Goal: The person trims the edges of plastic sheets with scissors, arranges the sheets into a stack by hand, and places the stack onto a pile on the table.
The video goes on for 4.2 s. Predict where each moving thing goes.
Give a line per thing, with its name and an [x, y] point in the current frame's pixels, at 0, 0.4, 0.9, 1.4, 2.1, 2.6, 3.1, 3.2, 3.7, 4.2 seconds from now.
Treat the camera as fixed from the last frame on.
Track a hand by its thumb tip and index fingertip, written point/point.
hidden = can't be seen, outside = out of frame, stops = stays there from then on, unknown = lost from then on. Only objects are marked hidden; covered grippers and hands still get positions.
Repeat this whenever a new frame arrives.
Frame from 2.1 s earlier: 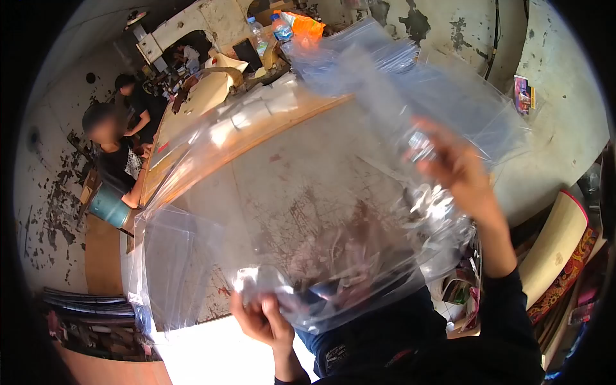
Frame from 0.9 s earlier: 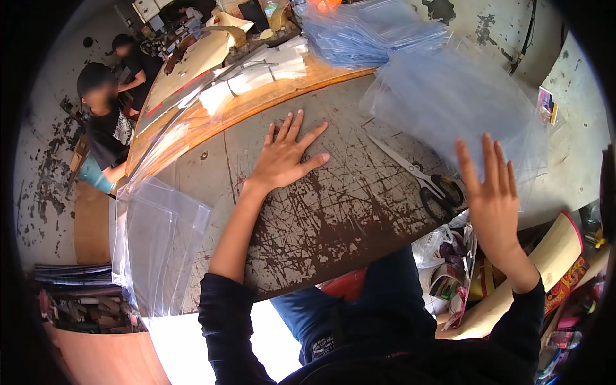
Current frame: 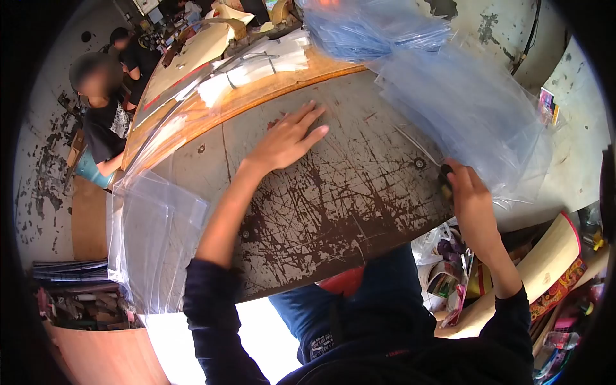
black and yellow handled scissors: [437, 166] [467, 169] [400, 149] [373, 142] stops
clear plastic sheet with folded edges: [159, 243] [159, 243] [159, 243] [159, 243] [165, 236] [258, 209] [262, 209] [264, 207] [278, 210] [291, 207]
left hand: [326, 129]/[321, 110] [423, 171]/[414, 130] [384, 332]/[413, 287] [378, 327]/[387, 298] [153, 267]/[146, 251] [267, 257]/[261, 255] [270, 249]/[265, 248] [257, 247]/[247, 238] [226, 245]/[225, 243] [243, 296]/[230, 271]
right hand: [448, 182]/[447, 161] [499, 177]/[495, 161] [431, 134]/[419, 131] [419, 194]/[411, 166] [505, 155]/[486, 124] [339, 244]/[323, 210] [344, 217]/[348, 214] [350, 210]/[354, 213] [381, 187]/[388, 198] [380, 185]/[387, 194]

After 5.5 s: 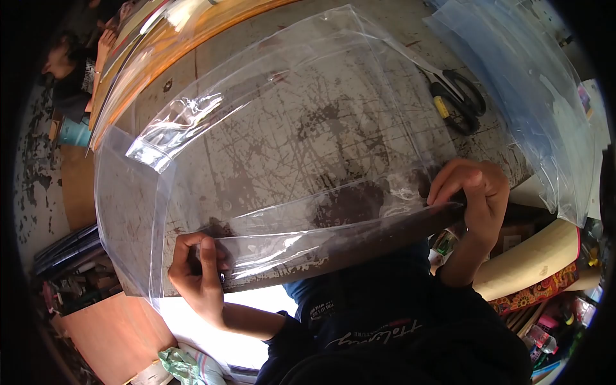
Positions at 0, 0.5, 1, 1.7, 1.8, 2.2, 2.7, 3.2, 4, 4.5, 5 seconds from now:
black and yellow handled scissors: [438, 82] [438, 82] [438, 82] [438, 82] [438, 82] [438, 82] [438, 82] [438, 82] [472, 121] [508, 242] [482, 223]
clear plastic sheet with folded edges: [294, 154] [261, 154] [266, 167] [306, 221] [303, 220] [303, 213] [255, 195] [253, 189] [277, 198] [276, 206] [280, 206]
right hand: [468, 168]/[443, 200] [465, 172]/[441, 202] [451, 197]/[442, 207] [346, 105]/[357, 94] [353, 104]/[369, 114] [365, 96]/[381, 126] [430, 63]/[410, 82] [385, 96]/[374, 102] [493, 159]/[491, 103] [471, 257]/[503, 196] [490, 256]/[503, 232]

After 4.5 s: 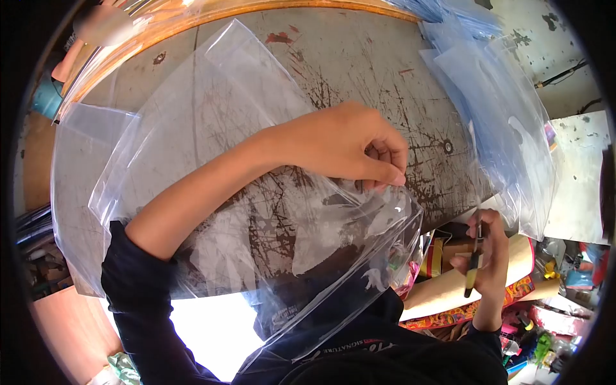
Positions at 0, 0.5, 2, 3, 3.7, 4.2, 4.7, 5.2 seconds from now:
black and yellow handled scissors: [475, 250] [451, 236] [458, 238] [449, 236] [445, 237] [448, 234] [448, 223] [439, 217]
left hand: [396, 184]/[385, 184] [399, 166]/[403, 157] [400, 175]/[393, 171] [378, 165]/[372, 157] [385, 160]/[371, 157] [385, 154]/[373, 152] [384, 150]/[373, 149] [381, 147]/[373, 145]
right hand: [442, 263]/[471, 212] [458, 264]/[472, 242] [453, 277]/[452, 246] [442, 274]/[447, 251] [445, 279]/[451, 248] [446, 282]/[454, 245] [450, 270]/[452, 226] [437, 265]/[442, 236]

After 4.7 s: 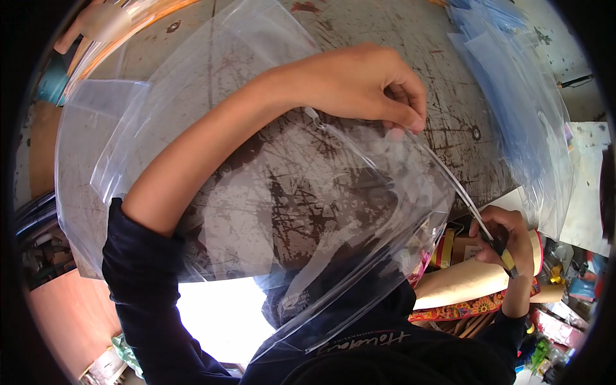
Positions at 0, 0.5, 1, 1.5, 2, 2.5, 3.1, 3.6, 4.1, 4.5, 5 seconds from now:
black and yellow handled scissors: [475, 212] [468, 204] [468, 203] [469, 201] [473, 207] [464, 189] [464, 187] [464, 187] [464, 189] [463, 189] [463, 195]
clear plastic sheet with folded edges: [284, 183] [280, 181] [279, 181] [278, 178] [273, 179] [268, 171] [269, 168] [270, 167] [270, 165] [269, 164] [264, 158]
left hand: [418, 127]/[406, 126] [415, 124]/[405, 121] [416, 122]/[407, 121] [416, 121]/[409, 121] [404, 120]/[399, 114] [385, 99]/[385, 98] [386, 100]/[386, 98] unknown
right hand: [472, 262]/[477, 216] [461, 255]/[467, 224] [461, 258]/[466, 223] [462, 257]/[467, 225] [480, 262]/[473, 224] [460, 245]/[464, 204] [466, 236]/[466, 204] [463, 243]/[468, 206] [463, 251]/[463, 207] [462, 251]/[463, 213] [459, 250]/[464, 215]

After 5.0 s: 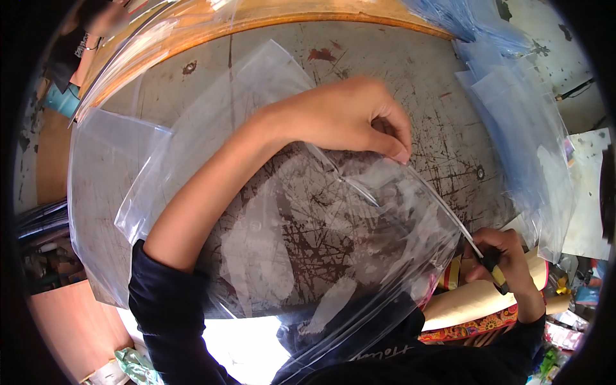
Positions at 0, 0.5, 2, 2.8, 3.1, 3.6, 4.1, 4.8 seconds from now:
black and yellow handled scissors: [466, 235] [467, 234] [462, 231] [457, 226] [460, 228] [460, 227] [463, 231] [456, 220]
left hand: [402, 158]/[400, 155] [402, 161]/[401, 157] [400, 152]/[408, 145] [384, 147]/[380, 142] [384, 146]/[379, 141] [383, 145]/[378, 140] [383, 143]/[383, 141] [382, 135]/[387, 134]
right hand: [461, 284]/[466, 252] [465, 283]/[467, 253] [458, 273]/[463, 247] [455, 269]/[461, 246] [453, 266]/[459, 246] [452, 267]/[462, 247] [460, 277]/[466, 249] [450, 258]/[458, 236]

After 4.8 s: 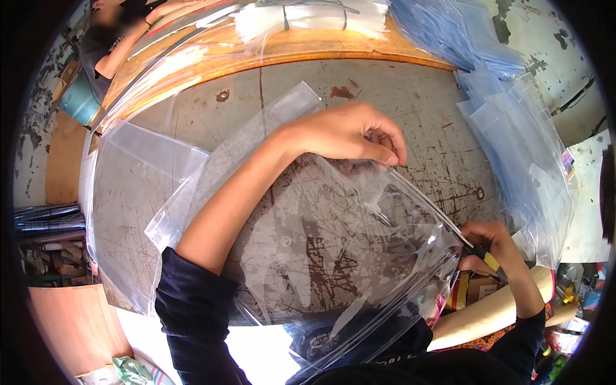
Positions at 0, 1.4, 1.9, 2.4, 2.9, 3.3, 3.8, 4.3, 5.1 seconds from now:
black and yellow handled scissors: [458, 235] [452, 223] [452, 223] [466, 211] [453, 184] [455, 220] [459, 248] [466, 280] [430, 285]
clear plastic sheet with folded edges: [308, 231] [303, 230] [305, 230] [305, 229] [308, 245] [324, 249] [336, 280] [332, 284] [335, 271]
left hand: [394, 165]/[398, 163] [386, 150]/[376, 149] [385, 149]/[378, 148] [390, 162]/[389, 155] [389, 150]/[387, 141] [193, 29]/[207, 14] [322, 186]/[306, 132] [359, 149]/[347, 118] [402, 170]/[387, 170]
right hand: [453, 269]/[461, 250] [451, 264]/[455, 242] [446, 264]/[453, 243] [454, 249]/[468, 221] [438, 224]/[447, 192] [443, 257]/[450, 226] [443, 282]/[447, 252] [481, 307]/[445, 281] [418, 331]/[420, 293]

